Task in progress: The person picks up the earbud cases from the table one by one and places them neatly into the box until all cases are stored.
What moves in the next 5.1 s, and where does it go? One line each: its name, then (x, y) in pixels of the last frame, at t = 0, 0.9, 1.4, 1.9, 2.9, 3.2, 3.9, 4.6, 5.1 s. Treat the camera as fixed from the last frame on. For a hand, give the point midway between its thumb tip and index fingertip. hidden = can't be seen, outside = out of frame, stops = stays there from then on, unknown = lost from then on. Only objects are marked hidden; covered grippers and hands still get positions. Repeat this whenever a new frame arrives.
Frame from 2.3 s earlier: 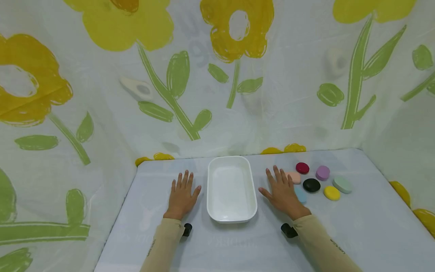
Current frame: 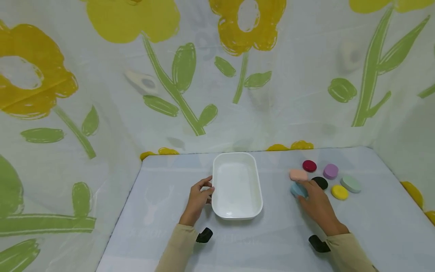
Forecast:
light blue earbud case: (298, 190) (257, 168) (239, 167) (231, 167) (230, 173) stops
pink earbud case: (298, 175) (298, 175) (298, 175) (298, 175) (298, 175) (298, 175) (296, 175) (294, 174) (279, 163)
right hand: (297, 190) (255, 169) (236, 167) (229, 168) (246, 160) (267, 159) (291, 171) (292, 175) (277, 164)

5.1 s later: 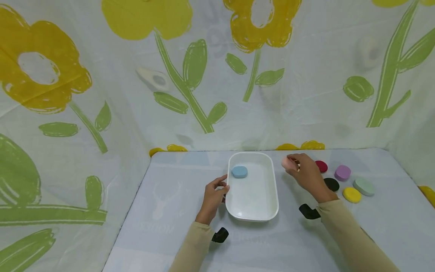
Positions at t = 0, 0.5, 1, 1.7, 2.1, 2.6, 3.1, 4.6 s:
pink earbud case: (290, 163) (261, 159) (253, 163) (260, 170) stops
black earbud case: (331, 184) (331, 184) (331, 184) (331, 184) (331, 184) (330, 185) (328, 185) (297, 184)
right hand: (287, 164) (258, 158) (250, 163) (260, 160) (296, 167) (326, 185) (327, 188) (294, 186)

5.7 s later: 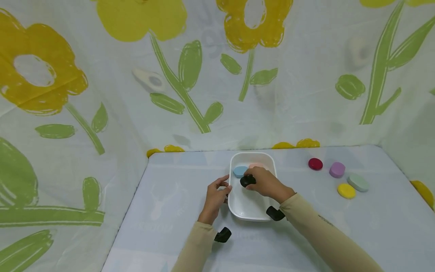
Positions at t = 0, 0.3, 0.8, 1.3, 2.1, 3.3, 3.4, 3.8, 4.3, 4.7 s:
black earbud case: (247, 181) (244, 190) stops
yellow earbud case: (347, 190) (347, 190) (347, 190) (347, 190) (344, 187) (342, 190) (342, 190) (341, 192) (340, 192) (320, 188)
right hand: (244, 183) (244, 179) (286, 174) (332, 184) (344, 190) (343, 193) (343, 193) (342, 194) (338, 194) (318, 190)

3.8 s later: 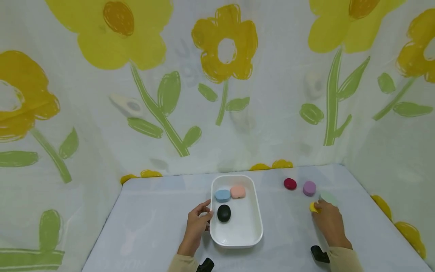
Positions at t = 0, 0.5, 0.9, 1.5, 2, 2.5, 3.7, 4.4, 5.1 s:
yellow earbud case: (314, 207) (313, 208) (295, 204) (264, 195) (243, 198) (237, 199) stops
right hand: (315, 209) (312, 209) (293, 206) (263, 198) (241, 200) (235, 202) (282, 180) (285, 182) (284, 186)

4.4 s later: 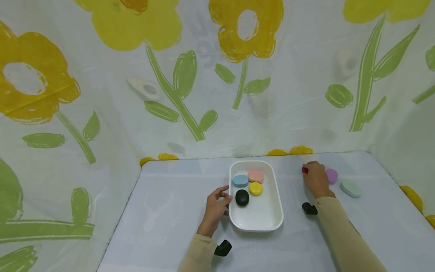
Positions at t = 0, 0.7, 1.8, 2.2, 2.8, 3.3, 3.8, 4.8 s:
dark red earbud case: (305, 170) (304, 173) (300, 177) (284, 174) (261, 189) (252, 202) (249, 207) (250, 216)
right hand: (304, 171) (303, 174) (296, 179) (281, 176) (257, 192) (248, 207) (245, 210) (301, 178)

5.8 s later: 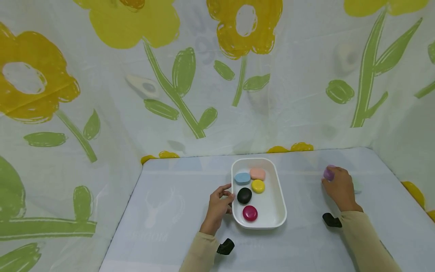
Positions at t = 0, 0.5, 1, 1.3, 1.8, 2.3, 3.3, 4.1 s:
purple earbud case: (329, 172) (328, 172) (324, 174) (322, 176) (313, 181) (299, 181) (264, 196) (263, 205)
right hand: (327, 175) (325, 174) (322, 174) (320, 176) (310, 184) (295, 182) (260, 199) (279, 188)

